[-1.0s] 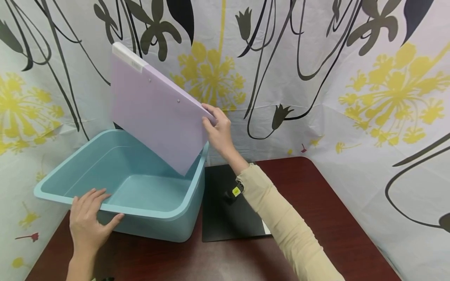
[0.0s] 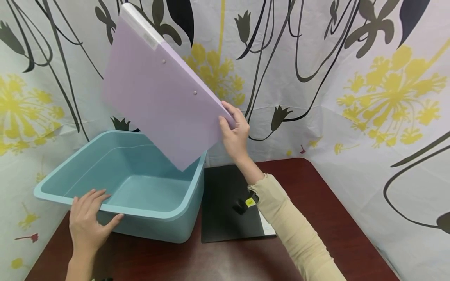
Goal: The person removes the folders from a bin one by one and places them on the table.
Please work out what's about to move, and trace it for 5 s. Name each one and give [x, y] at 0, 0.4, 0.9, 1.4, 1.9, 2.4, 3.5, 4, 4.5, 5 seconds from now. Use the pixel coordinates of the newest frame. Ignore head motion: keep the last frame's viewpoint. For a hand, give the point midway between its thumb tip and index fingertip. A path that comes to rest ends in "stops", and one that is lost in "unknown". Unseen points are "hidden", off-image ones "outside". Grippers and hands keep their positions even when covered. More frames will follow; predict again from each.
lilac plastic folder: [165, 95] [179, 87] [197, 86] [223, 87] [238, 97] [249, 108] [264, 133] [269, 141] [278, 149] [288, 157]
right hand: [226, 109] [243, 110] [265, 114] [291, 120] [304, 130] [311, 140] [320, 156] [323, 160] [332, 165] [344, 170]

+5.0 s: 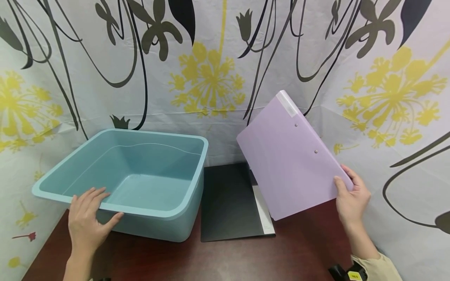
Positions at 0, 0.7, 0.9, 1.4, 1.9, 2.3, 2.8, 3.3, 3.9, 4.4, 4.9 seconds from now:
lilac plastic folder: [289, 157] [298, 167] [299, 169] [301, 175] [298, 180] [298, 183] [296, 187] [296, 188] [297, 191] stops
right hand: [344, 170] [351, 179] [351, 181] [351, 185] [347, 188] [346, 190] [344, 193] [341, 197] [341, 201] [341, 203] [340, 206]

